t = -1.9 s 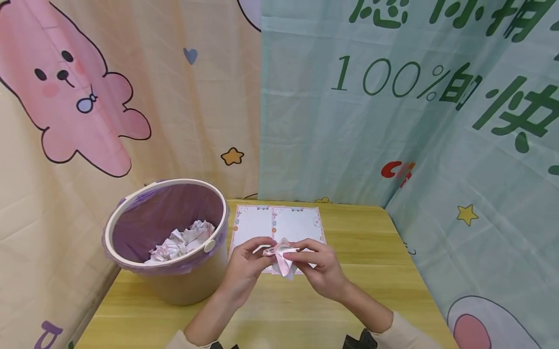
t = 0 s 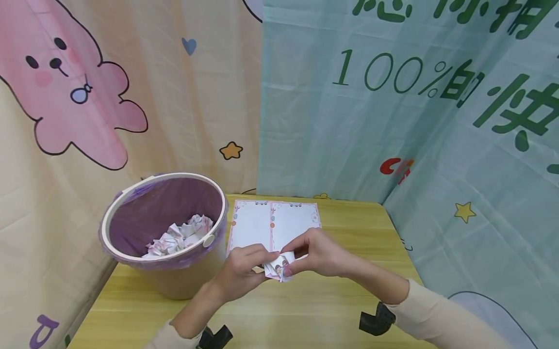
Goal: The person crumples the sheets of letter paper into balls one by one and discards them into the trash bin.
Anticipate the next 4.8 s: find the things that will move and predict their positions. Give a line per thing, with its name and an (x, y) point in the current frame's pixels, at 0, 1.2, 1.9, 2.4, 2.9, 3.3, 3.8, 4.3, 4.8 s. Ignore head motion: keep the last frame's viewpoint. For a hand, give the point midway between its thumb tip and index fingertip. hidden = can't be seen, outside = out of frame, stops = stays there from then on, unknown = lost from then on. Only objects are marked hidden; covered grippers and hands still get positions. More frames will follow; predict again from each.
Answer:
pink-bordered letter paper: (279, 267) (285, 263) (277, 267) (280, 257) (276, 249) (278, 256) (278, 256) (281, 260) (285, 255)
left hand: (276, 268) (278, 267) (278, 266) (277, 255) (268, 242) (275, 248) (278, 254) (279, 260) (279, 253)
right hand: (278, 271) (287, 261) (278, 271) (281, 261) (281, 259) (279, 270) (279, 271) (283, 274) (284, 253)

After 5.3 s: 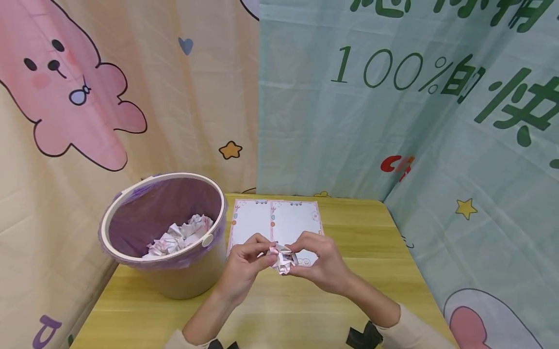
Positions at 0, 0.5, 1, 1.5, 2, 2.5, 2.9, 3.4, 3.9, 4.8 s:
pink-bordered letter paper: (283, 259) (277, 265) (272, 269) (275, 278) (282, 279) (304, 251) (313, 230) (302, 208) (278, 196) (227, 184)
left hand: (276, 254) (276, 269) (271, 276) (267, 284) (272, 280) (284, 252) (279, 234) (251, 216) (186, 205) (103, 228)
right hand: (282, 264) (278, 268) (276, 275) (276, 283) (280, 281) (303, 256) (313, 236) (303, 213) (279, 202) (226, 190)

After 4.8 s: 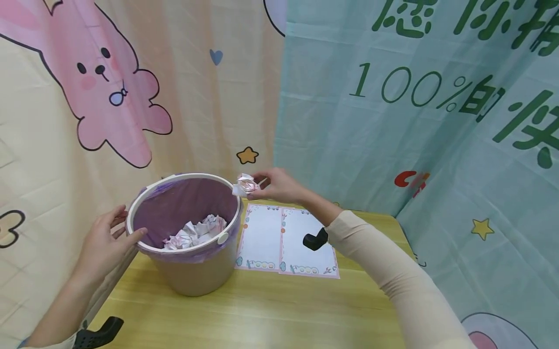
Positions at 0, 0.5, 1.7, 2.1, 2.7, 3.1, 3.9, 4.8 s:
pink-bordered letter paper: (245, 185) (221, 188) (201, 233) stops
left hand: (131, 218) (132, 221) (131, 226) (122, 208) (175, 167) (226, 169) (296, 207) (289, 252)
right hand: (245, 191) (222, 192) (203, 182) (229, 175) (276, 165) (303, 169) (331, 190) (328, 229)

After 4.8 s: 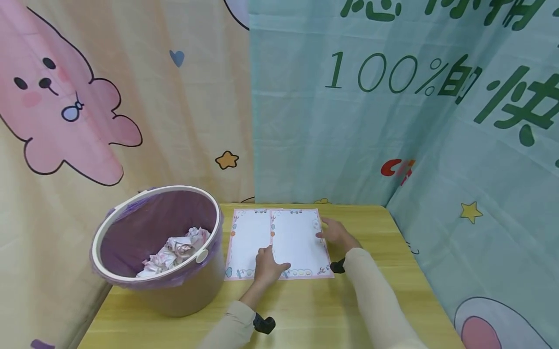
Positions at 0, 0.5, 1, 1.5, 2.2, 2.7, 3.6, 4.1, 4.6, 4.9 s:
pink-bordered letter paper: (298, 242) (296, 242) (294, 244) (293, 247) (289, 238) (271, 252) (229, 301) hidden hidden hidden
left hand: (277, 257) (278, 264) (278, 265) (277, 268) (280, 262) (261, 258) (258, 252) (262, 250) (268, 246) (273, 247)
right hand: (316, 228) (315, 241) (314, 245) (315, 242) (328, 213) (326, 201) (309, 224) (295, 235) (286, 249) (286, 248)

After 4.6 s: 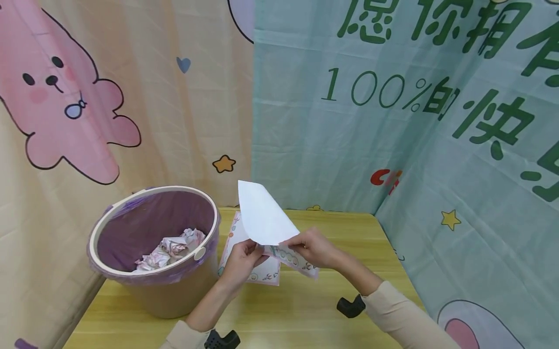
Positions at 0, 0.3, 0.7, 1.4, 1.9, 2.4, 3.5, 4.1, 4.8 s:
pink-bordered letter paper: (273, 227) (280, 240) (283, 258) (285, 248) (278, 255) (270, 252) (268, 240) (287, 226) (284, 235)
right hand: (282, 249) (282, 248) (276, 250) (282, 243) (275, 254) (285, 249) (287, 240) (302, 228) (308, 236)

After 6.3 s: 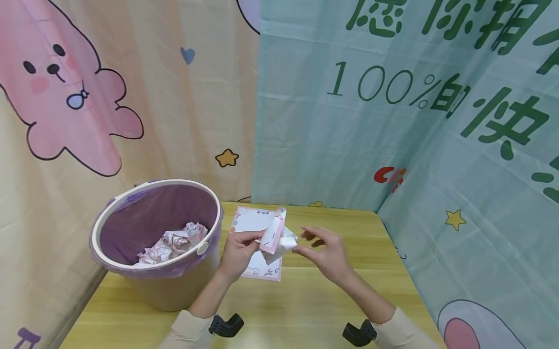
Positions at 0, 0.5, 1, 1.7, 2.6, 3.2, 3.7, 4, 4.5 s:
pink-bordered letter paper: (277, 238) (276, 247) (275, 251) (274, 264) (277, 247) (273, 251) (272, 254) (284, 253) (284, 253)
left hand: (262, 238) (268, 243) (272, 251) (265, 252) (269, 241) (266, 250) (269, 248) (276, 249) (275, 244)
right hand: (293, 241) (286, 243) (285, 246) (279, 250) (288, 252) (278, 265) (278, 254) (287, 245) (287, 250)

